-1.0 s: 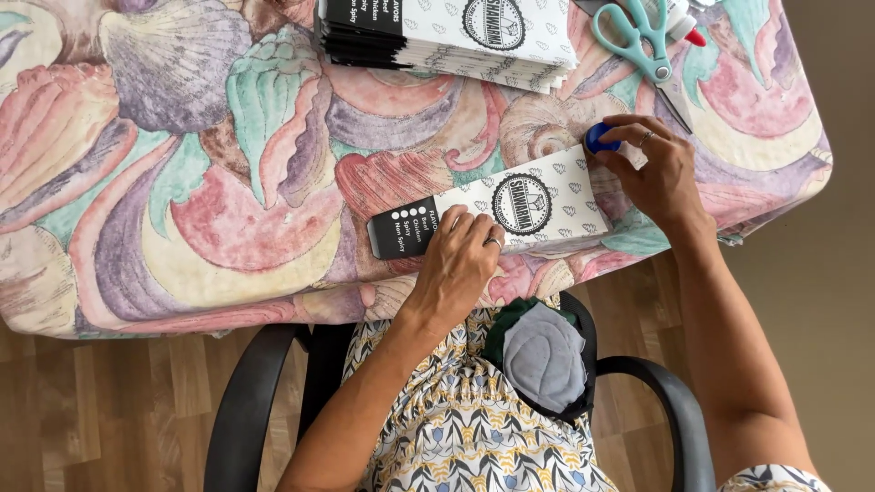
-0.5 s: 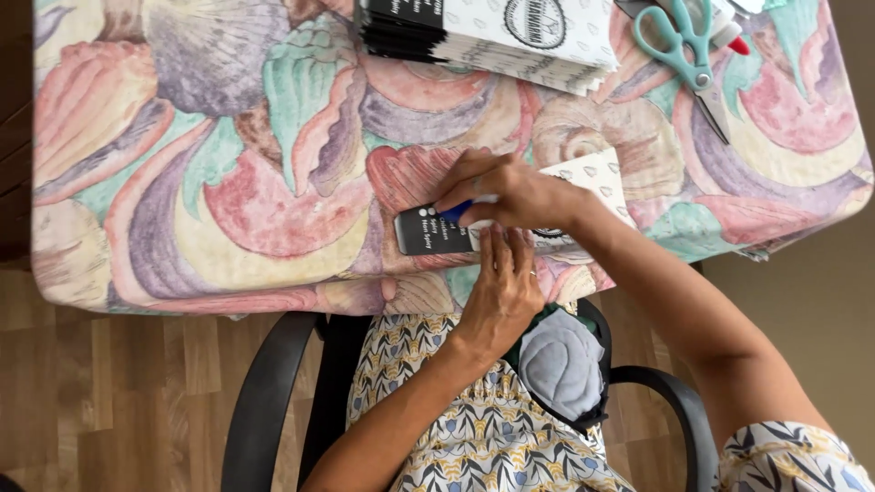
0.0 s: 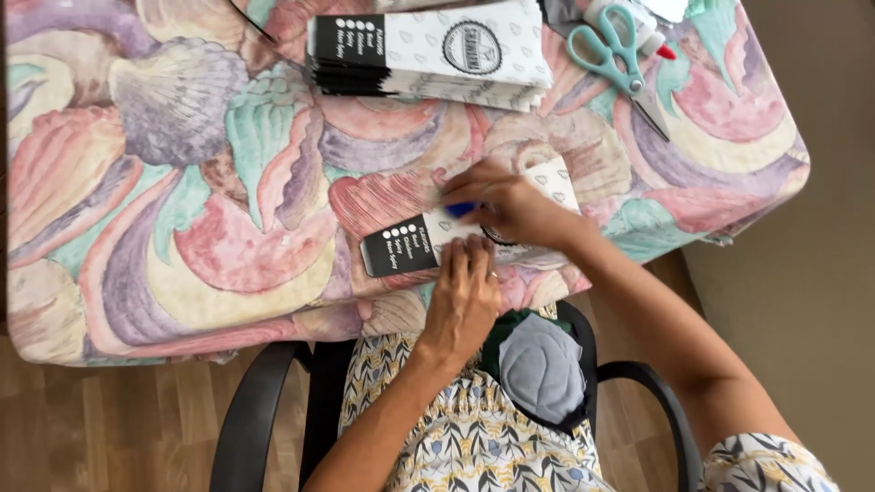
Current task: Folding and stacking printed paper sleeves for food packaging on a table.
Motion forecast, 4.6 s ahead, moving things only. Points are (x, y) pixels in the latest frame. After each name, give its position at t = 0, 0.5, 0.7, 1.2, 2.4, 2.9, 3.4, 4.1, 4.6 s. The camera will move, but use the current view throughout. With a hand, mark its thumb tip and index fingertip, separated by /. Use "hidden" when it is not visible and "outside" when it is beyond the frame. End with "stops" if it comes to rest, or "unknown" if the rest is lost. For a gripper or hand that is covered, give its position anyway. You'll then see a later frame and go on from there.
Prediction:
blue bottle cap: (461, 209) (605, 156) stops
black and white printed paper sleeve: (472, 230) (489, 219) (493, 223) hidden (549, 278) (493, 274) (499, 295) (510, 331) (554, 220)
black and white printed paper sleeve: hidden hidden hidden (466, 245) (442, 168) (442, 173) (442, 173) hidden hidden
black and white printed paper sleeve: hidden hidden hidden hidden hidden hidden (473, 287) (450, 166) (448, 153)
left hand: (483, 273)/(484, 254) (489, 236)/(476, 235) (482, 226)/(476, 232) (493, 207)/(484, 203) (434, 200)/(442, 196) (505, 272)/(484, 255) (487, 263)/(486, 260) (444, 110)/(427, 106) (449, 185)/(433, 181)
right hand: (460, 218)/(447, 196) (612, 157)/(611, 139) (584, 173)/(581, 171) (495, 214)/(505, 191) (593, 296)/(598, 296) (526, 242)/(526, 252) (505, 268)/(512, 249) (564, 417)/(569, 400) (670, 185)/(664, 188)

